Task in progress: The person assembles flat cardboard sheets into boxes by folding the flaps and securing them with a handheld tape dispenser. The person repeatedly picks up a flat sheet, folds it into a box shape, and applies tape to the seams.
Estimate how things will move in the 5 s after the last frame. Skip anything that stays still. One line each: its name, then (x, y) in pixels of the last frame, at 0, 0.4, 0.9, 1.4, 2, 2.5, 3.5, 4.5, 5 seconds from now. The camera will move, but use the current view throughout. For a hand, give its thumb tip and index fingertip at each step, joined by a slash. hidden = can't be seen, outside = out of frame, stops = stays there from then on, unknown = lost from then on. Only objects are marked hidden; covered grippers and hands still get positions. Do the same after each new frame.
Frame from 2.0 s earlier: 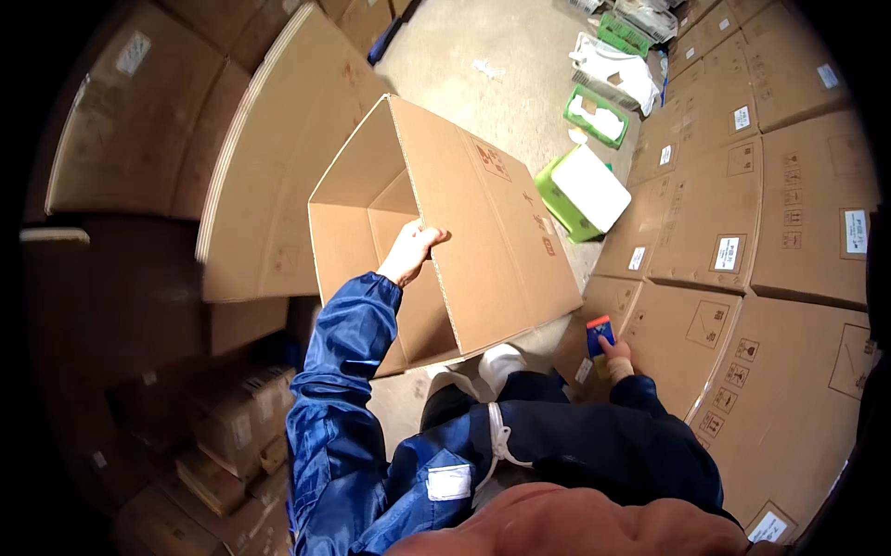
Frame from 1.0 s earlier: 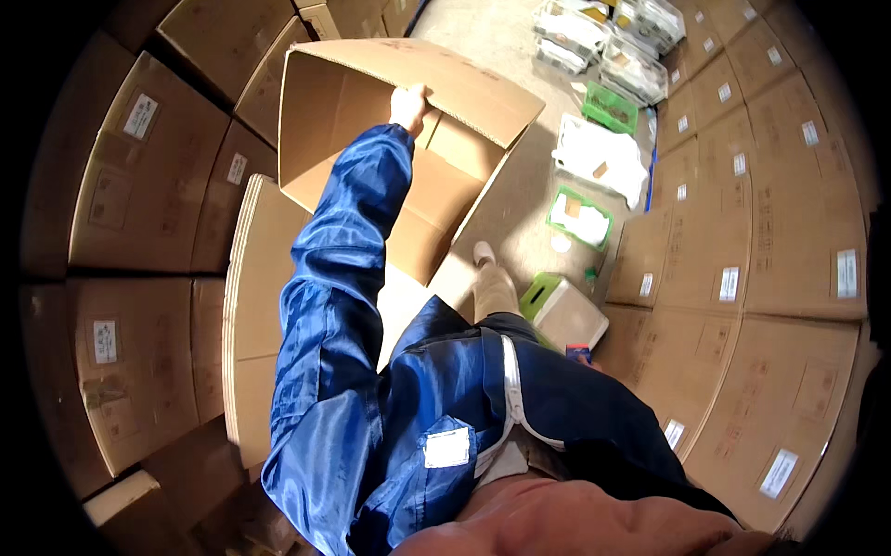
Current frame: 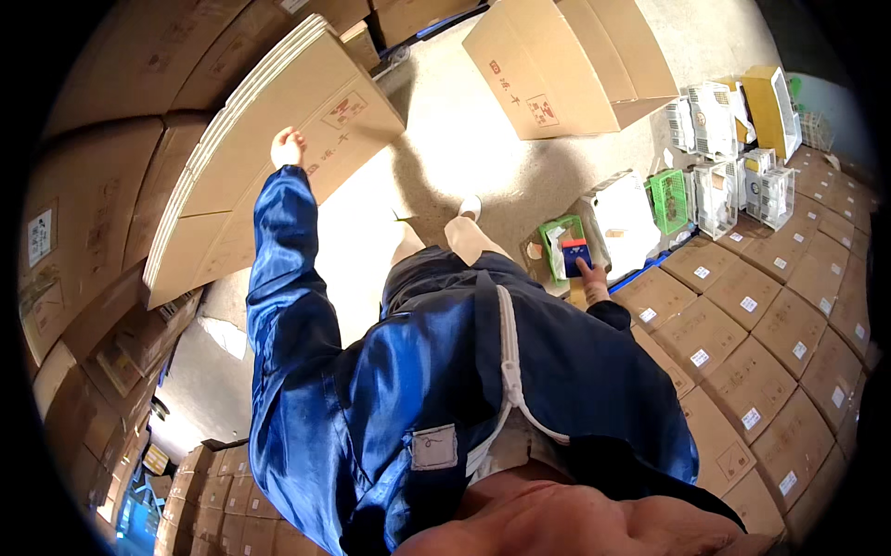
brown cardboard box: (271, 167) (271, 167) (259, 171) (291, 191) (281, 204) (238, 246) (229, 271) (279, 316) (286, 320)
blue and orange tape dispenser: (574, 256) (549, 247) (523, 258) (487, 245) (497, 293) (422, 264) (307, 256) (371, 274) (390, 284)
left hand: (293, 134)/(291, 128) (238, 149)/(219, 140) (245, 168)/(226, 146) (295, 184)/(280, 160) (203, 240)/(199, 230) (174, 356)/(178, 335) (203, 301)/(202, 293) (260, 386)/(248, 370) (247, 382)/(241, 374)
right hand: (574, 261)/(582, 267) (548, 248)/(561, 256) (517, 256)/(531, 263) (491, 251)/(504, 255) (495, 292)/(513, 292) (421, 262)/(441, 258) (296, 248)/(322, 245) (347, 253)/(365, 244) (366, 262)/(384, 253)

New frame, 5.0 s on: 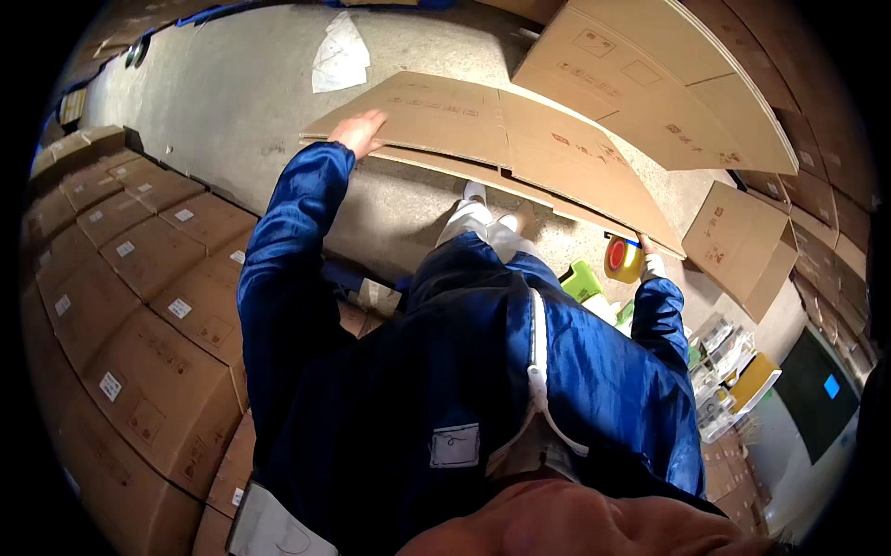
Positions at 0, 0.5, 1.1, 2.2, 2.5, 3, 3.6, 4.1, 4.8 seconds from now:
brown cardboard box: (501, 150) (506, 183) (421, 152) (432, 137) (417, 139) (408, 138) (418, 159) (407, 159) (385, 139)
blue and orange tape dispenser: (624, 257) (634, 252) (572, 142) (559, 125) (492, 126) outside (460, 29) (452, 83) (385, 151)
left hand: (383, 145)/(379, 126) (320, 156)/(308, 149) (295, 154)/(291, 154) (539, 204)/(535, 174) (471, 192)/(457, 171) (461, 170)/(459, 140) (429, 166)/(395, 156) (314, 213)/(302, 209) (336, 169)/(328, 157)
right hand: (641, 231)/(641, 236) (646, 222)/(644, 224) (555, 145)/(583, 133) (544, 135)/(572, 127) (494, 129)/(520, 119) outside (473, 43)/(473, 45) (467, 76)/(469, 80) (398, 140)/(405, 138)

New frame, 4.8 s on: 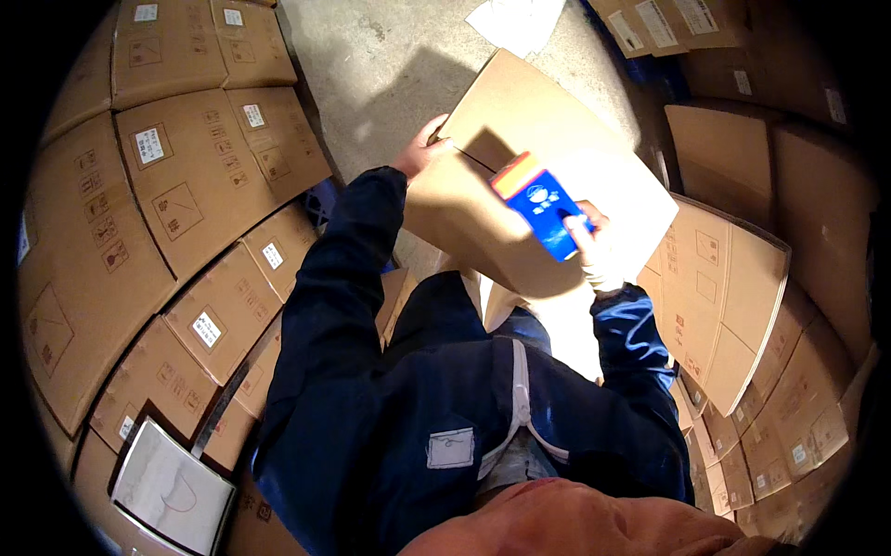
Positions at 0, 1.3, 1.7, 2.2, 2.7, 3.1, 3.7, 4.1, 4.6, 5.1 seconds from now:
brown cardboard box: (536, 181) (513, 168) (509, 171) (515, 167) (543, 187) (506, 189) (571, 201) (550, 186) (529, 194) (512, 139)
blue and orange tape dispenser: (540, 206) (488, 190) (505, 182) (501, 182) (490, 174) (621, 272) (614, 281) (607, 262) (608, 264) (672, 165)
left hand: (450, 141)/(448, 117) (446, 142)/(453, 144) (409, 108)/(413, 109) (443, 127)/(442, 129) (456, 111)/(442, 96) (429, 102)/(415, 82) (602, 226)/(616, 201) (588, 224)/(601, 198) (544, 188)/(546, 161) (400, 146)/(394, 141)
right hand: (568, 219)/(565, 212) (505, 204)/(520, 199) (515, 187)/(534, 190) (516, 184)/(533, 189) (487, 173)/(511, 179) (624, 278)/(629, 269) (630, 290)/(632, 282) (605, 267)/(612, 266) (606, 263)/(616, 266) (663, 174)/(682, 183)

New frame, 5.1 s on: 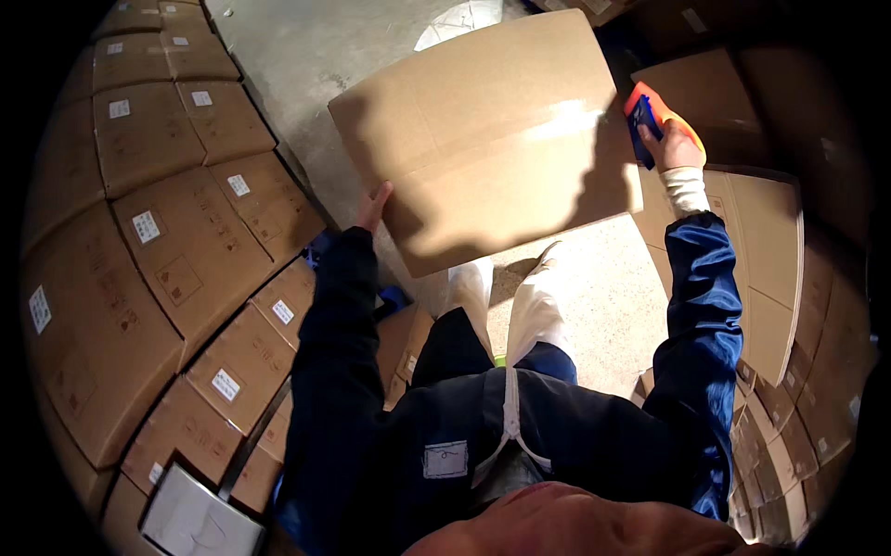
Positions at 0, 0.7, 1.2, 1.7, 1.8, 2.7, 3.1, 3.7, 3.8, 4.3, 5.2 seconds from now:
brown cardboard box: (487, 146) (493, 121) (493, 121) (518, 130) (517, 128) (535, 140) (564, 217) (581, 240) (579, 244) (578, 238) (680, 376)
blue and orange tape dispenser: (650, 122) (500, 226) (498, 118) (484, 109) (477, 117) (551, 244) (586, 314) (602, 325) (605, 332) (620, 324) (550, 470)
left hand: (387, 182)/(383, 179) (448, 168)/(467, 172) (416, 6)/(419, 9) (410, 49)/(408, 41) (397, 53)/(397, 44) (437, 47)/(431, 58) (550, 152)/(556, 136) (509, 126)/(479, 101) (515, 133)/(486, 119) (531, 154)/(510, 152) (697, 412)/(693, 412)
right hand: (644, 134)/(666, 138) (530, 254)/(539, 243) (515, 133)/(524, 138) (493, 120)/(504, 123) (496, 136)/(508, 135) (542, 232)/(547, 245) (584, 298)/(581, 312) (599, 322)/(595, 332) (604, 333)/(598, 343) (612, 315)/(613, 321) (548, 473)/(541, 470)

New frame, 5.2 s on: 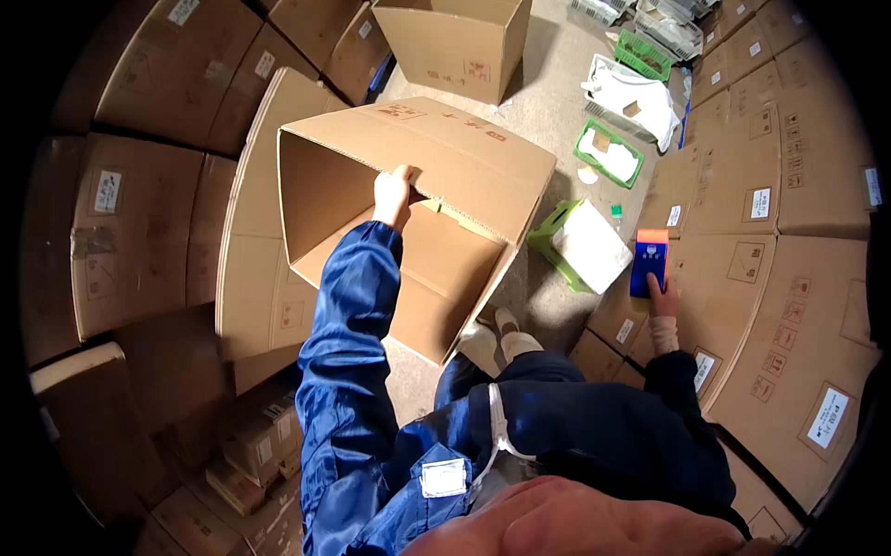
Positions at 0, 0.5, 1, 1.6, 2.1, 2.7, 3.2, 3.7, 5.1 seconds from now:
brown cardboard box: (411, 215) (415, 136) (445, 104) (469, 88) (468, 91) (446, 97) stops
brown cardboard box: (262, 236) (262, 236) (262, 236) (262, 236) (262, 236) (262, 236) (299, 225) (328, 238) (452, 350)
blue and orange tape dispenser: (649, 264) (648, 265) (659, 226) (639, 180) (640, 171) (613, 151) (576, 168) (569, 205) (485, 241)
left hand: (411, 165)/(416, 172) (433, 63)/(438, 70) (462, 28)/(465, 38) (451, 127)/(422, 139) (454, 138)/(456, 149) (374, 116)/(356, 122) (282, 182)/(254, 179) (311, 176)/(305, 178) (455, 521)/(451, 511)
right hand: (649, 274)/(653, 276) (651, 276)/(653, 282) (657, 228)/(658, 238) (642, 183)/(644, 195) (645, 173)/(651, 186) (620, 152)/(626, 161) (581, 169)/(588, 173) (573, 208)/(582, 213) (437, 234)/(447, 230)

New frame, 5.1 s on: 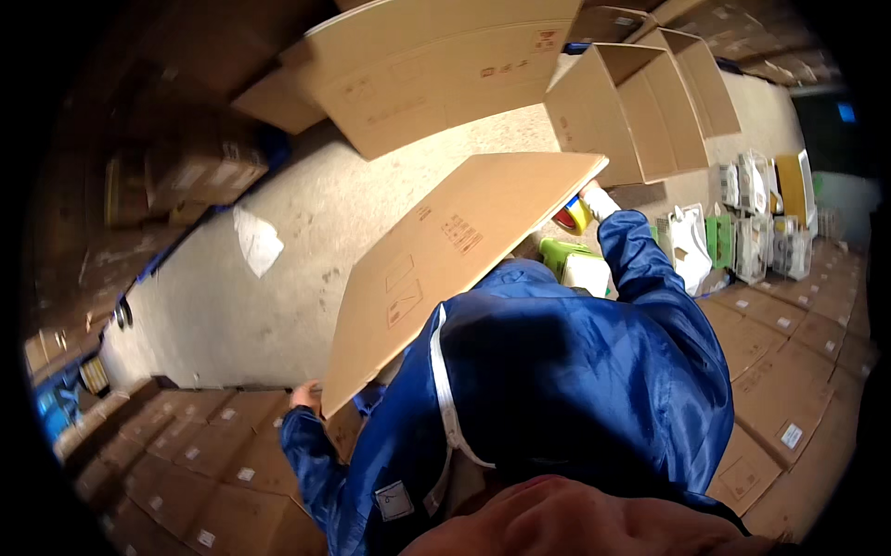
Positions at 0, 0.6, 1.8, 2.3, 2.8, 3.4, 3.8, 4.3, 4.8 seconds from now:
brown cardboard box: (445, 250) (419, 129) (417, 282) (420, 265) (421, 265) (355, 247) (347, 257) (352, 265) (382, 249)
blue and orange tape dispenser: (572, 213) (422, 237) (505, 252) (490, 257) (490, 240) (446, 217) (404, 226) (398, 239) (408, 236)
left hand: (305, 393)/(308, 380) (374, 219)/(366, 206) (375, 408)/(362, 382) (359, 378)/(350, 353) (331, 391)/(325, 395) (278, 305)/(268, 295) (282, 318)/(266, 304) (286, 329)/(271, 316) (385, 265)/(345, 272)
right hand: (555, 174)/(557, 179) (417, 229)/(432, 229) (498, 225)/(506, 215) (478, 232)/(489, 228) (465, 217)/(481, 218) (442, 229)/(457, 208) (403, 242)/(410, 225) (400, 245)/(407, 230) (409, 244)/(421, 230)

